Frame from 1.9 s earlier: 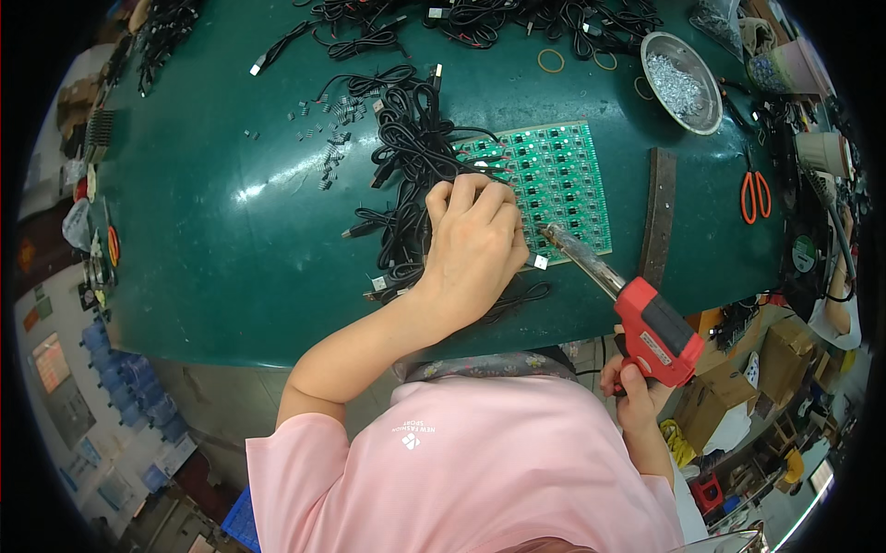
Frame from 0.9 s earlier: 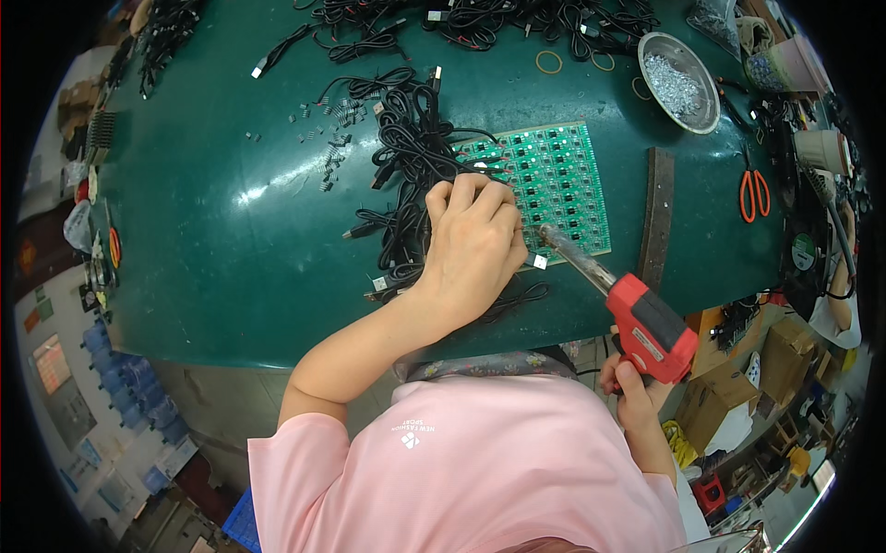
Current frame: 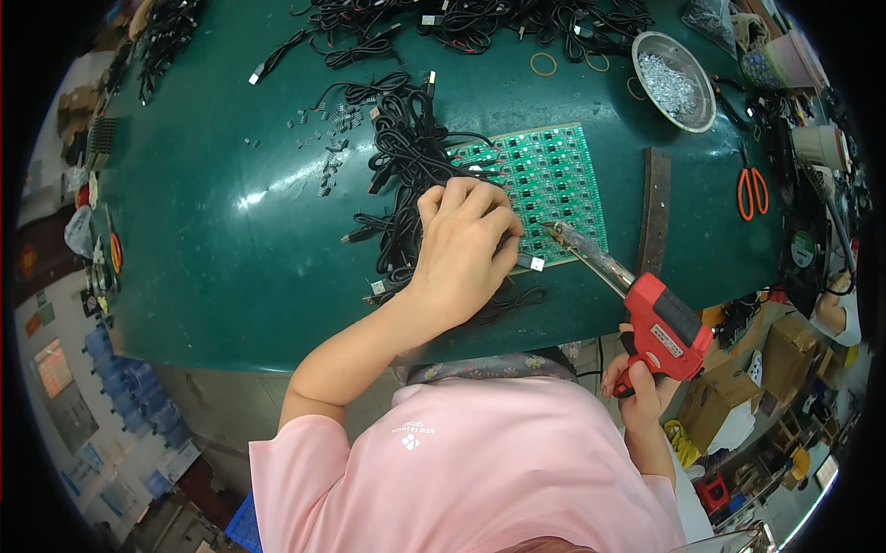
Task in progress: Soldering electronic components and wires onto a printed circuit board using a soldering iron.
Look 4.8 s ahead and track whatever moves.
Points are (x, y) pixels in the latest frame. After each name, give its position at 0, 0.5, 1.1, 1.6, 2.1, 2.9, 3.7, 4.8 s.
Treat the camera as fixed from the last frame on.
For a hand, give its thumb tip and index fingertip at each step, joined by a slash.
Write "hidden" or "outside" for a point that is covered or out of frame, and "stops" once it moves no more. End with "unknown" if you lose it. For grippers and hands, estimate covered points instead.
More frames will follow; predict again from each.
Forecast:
red soldering gun: (659, 317) (663, 319) (652, 326) (647, 327) (646, 326) (640, 325) (670, 319) (717, 272)
right hand: (637, 361)/(634, 326) (637, 365)/(631, 342) (629, 373)/(625, 337) (626, 373)/(624, 338) (626, 372)/(625, 340) (619, 371)/(619, 344) (644, 361)/(644, 320) (690, 318)/(678, 280)

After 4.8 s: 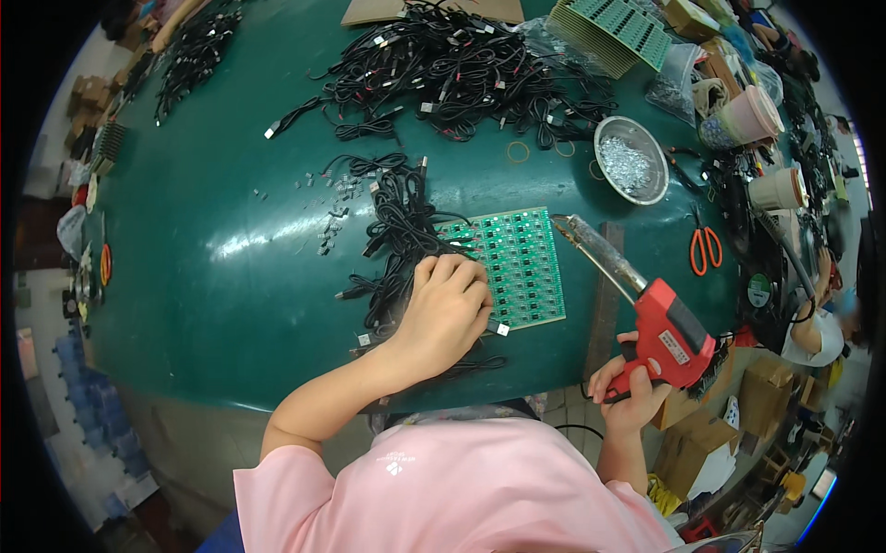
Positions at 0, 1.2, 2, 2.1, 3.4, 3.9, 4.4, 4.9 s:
red soldering gun: (666, 322) (624, 288) (577, 312) (579, 310) (625, 303) (598, 288) (607, 278) (634, 331)
bundled black USB cable: (296, 113) (454, 297) (463, 344) (459, 357) (443, 332) (428, 336) stops
left hand: (482, 310)/(483, 302) (440, 318)/(428, 316) (449, 359)/(460, 332) (481, 375)/(495, 350) (489, 323)/(496, 316) (471, 332)/(473, 326) (468, 339)/(474, 330) (470, 320)/(466, 316)
right hand: (642, 363)/(631, 334) (538, 341)/(584, 293) (518, 363)/(529, 349) (519, 362)/(529, 349) (579, 339)/(590, 307) (553, 324)/(563, 294) (562, 313)/(570, 283) (591, 369)/(598, 336)

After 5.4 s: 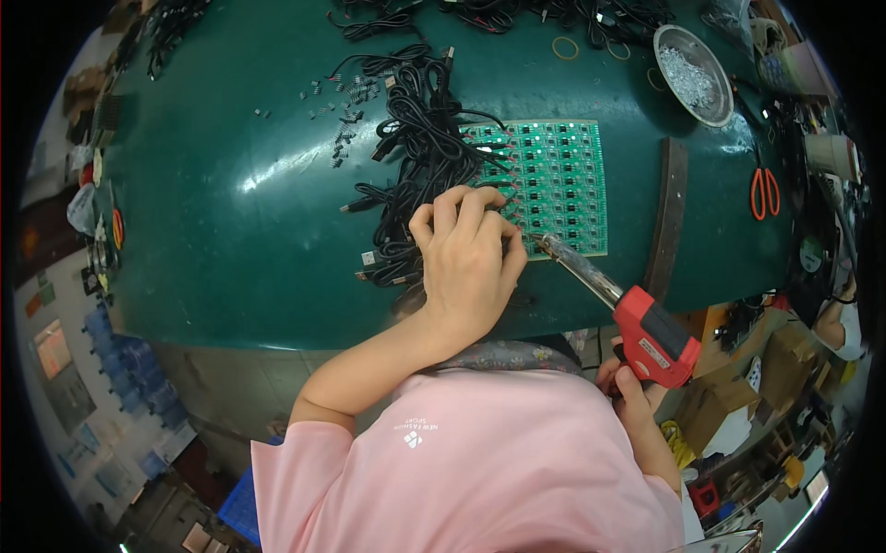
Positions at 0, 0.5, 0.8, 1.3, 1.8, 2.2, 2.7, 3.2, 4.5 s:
bundled black USB cable: (464, 249) (466, 243) (463, 243) (466, 246) (468, 245) (469, 244) (468, 242) (467, 244) (470, 221)
left hand: (509, 239)/(505, 234) (501, 236)/(504, 228) (508, 233)/(506, 229) (506, 238)/(504, 232) (509, 238)/(506, 232) (508, 236)/(509, 232) (507, 237)/(508, 232) (506, 237)/(507, 232) (509, 223)/(517, 213)
right hand: (619, 370)/(618, 339) (628, 365)/(630, 333) (621, 368)/(623, 335) (610, 364)/(612, 336) (610, 364)/(610, 340) (606, 364)/(607, 347) (608, 366)/(604, 356) (618, 364)/(622, 328) (610, 357)/(610, 325)

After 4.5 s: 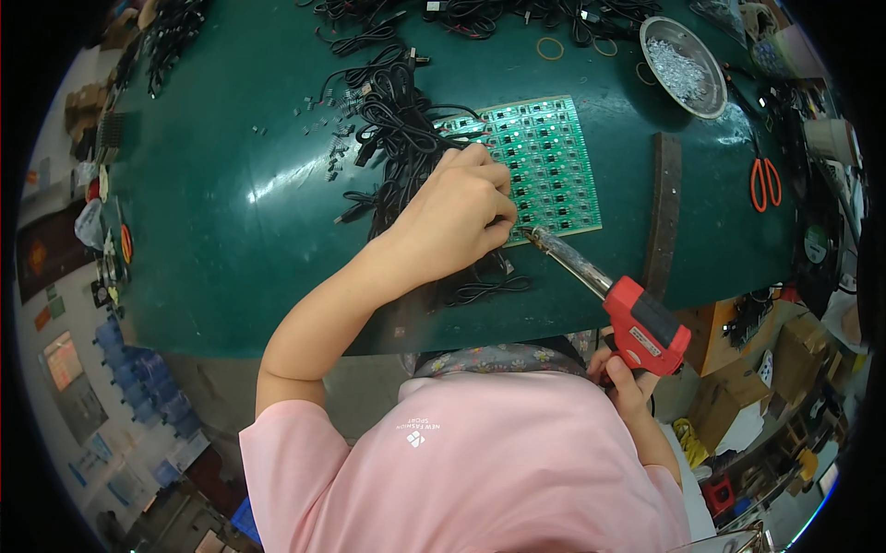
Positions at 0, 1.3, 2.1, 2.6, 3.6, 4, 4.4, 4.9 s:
red soldering gun: (638, 317) (662, 309) (681, 275) (683, 272) (701, 275) (624, 222) (638, 202) (649, 204)
bundled black USB cable: (363, 39) (363, 39) (363, 39) (363, 39) (315, 159) (504, 249) (508, 272) (515, 266)
left hand: (502, 229)/(509, 218) (503, 225)/(504, 217) (307, 52)/(317, 27) (312, 28)/(304, 27) (322, 141)/(327, 122) (533, 250)/(534, 248) (540, 265)/(548, 260) (549, 268)/(550, 261)
right hand: (610, 358)/(610, 326) (622, 350)/(626, 306) (641, 316)/(655, 272) (646, 312)/(658, 273) (655, 311)/(665, 270) (552, 278)/(572, 244) (568, 273)/(578, 264) (576, 264)/(587, 254)

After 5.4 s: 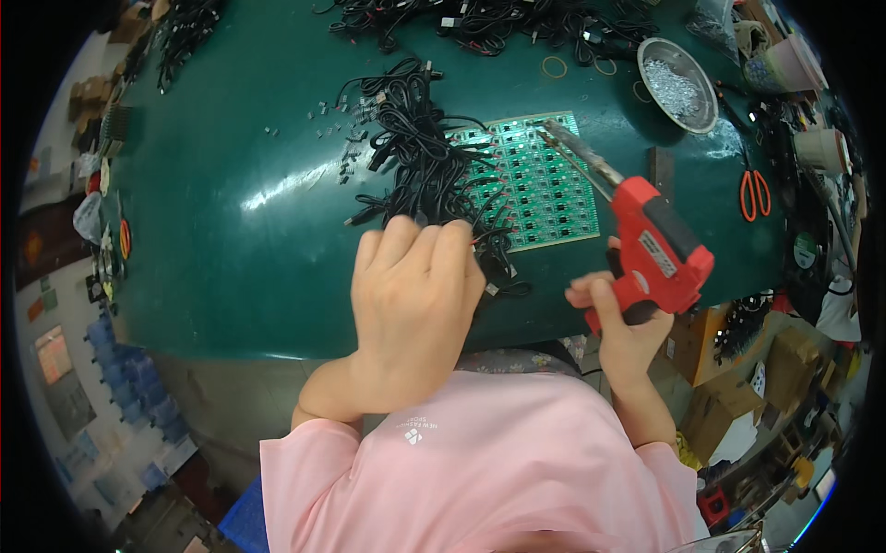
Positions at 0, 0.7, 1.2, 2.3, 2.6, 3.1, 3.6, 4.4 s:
red soldering gun: (653, 234) (645, 318) (635, 316) (641, 325) (634, 330) (630, 328) (624, 334) (671, 287)
left hand: (463, 253)/(471, 246) (507, 245)/(507, 238) (505, 244)/(504, 241) (500, 244)/(504, 238) (501, 249)/(502, 241) (503, 252)/(504, 243) (504, 255)/(503, 247) (503, 260)/(503, 249)
right hand: (595, 278)/(606, 249) (619, 360)/(620, 326) (610, 357)/(612, 333) (613, 366)/(614, 336) (610, 373)/(611, 344) (605, 372)/(607, 343) (601, 374)/(604, 349) (642, 324)/(643, 286)

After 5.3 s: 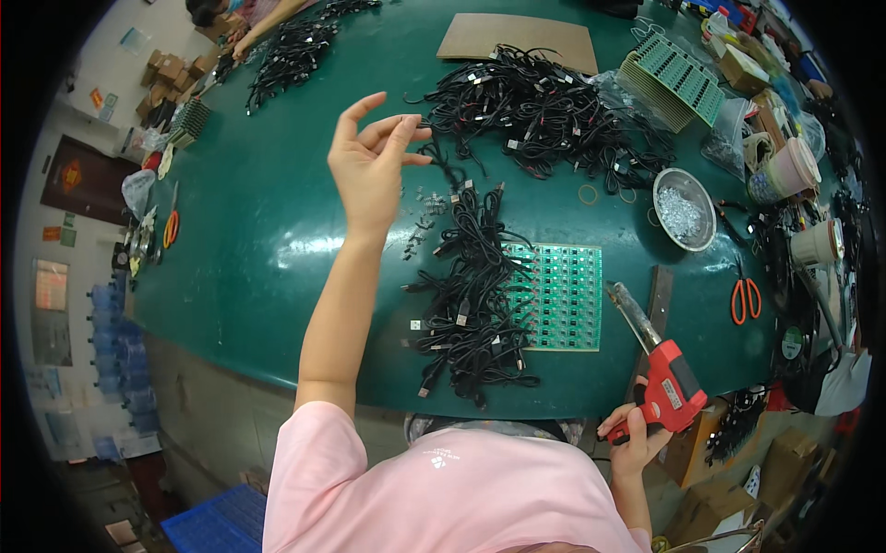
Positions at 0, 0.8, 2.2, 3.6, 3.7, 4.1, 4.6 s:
red soldering gun: (670, 376) (632, 334) (662, 341) (660, 332) (661, 332) (659, 334) (658, 342)
bundled black USB cable: (439, 156) (535, 347) (528, 254) stops
left hand: (412, 117)/(396, 98) (566, 358)/(562, 330) (550, 247)/(546, 245) (553, 251)/(550, 246) (553, 252)/(550, 247) (554, 252)/(553, 248) (558, 252)/(559, 248)
right hand: (636, 407)/(645, 378) (571, 367)/(589, 344) (634, 375)/(637, 352) (633, 365)/(637, 341) (633, 364)/(637, 340) (631, 366)/(635, 346) (630, 371)/(635, 348)

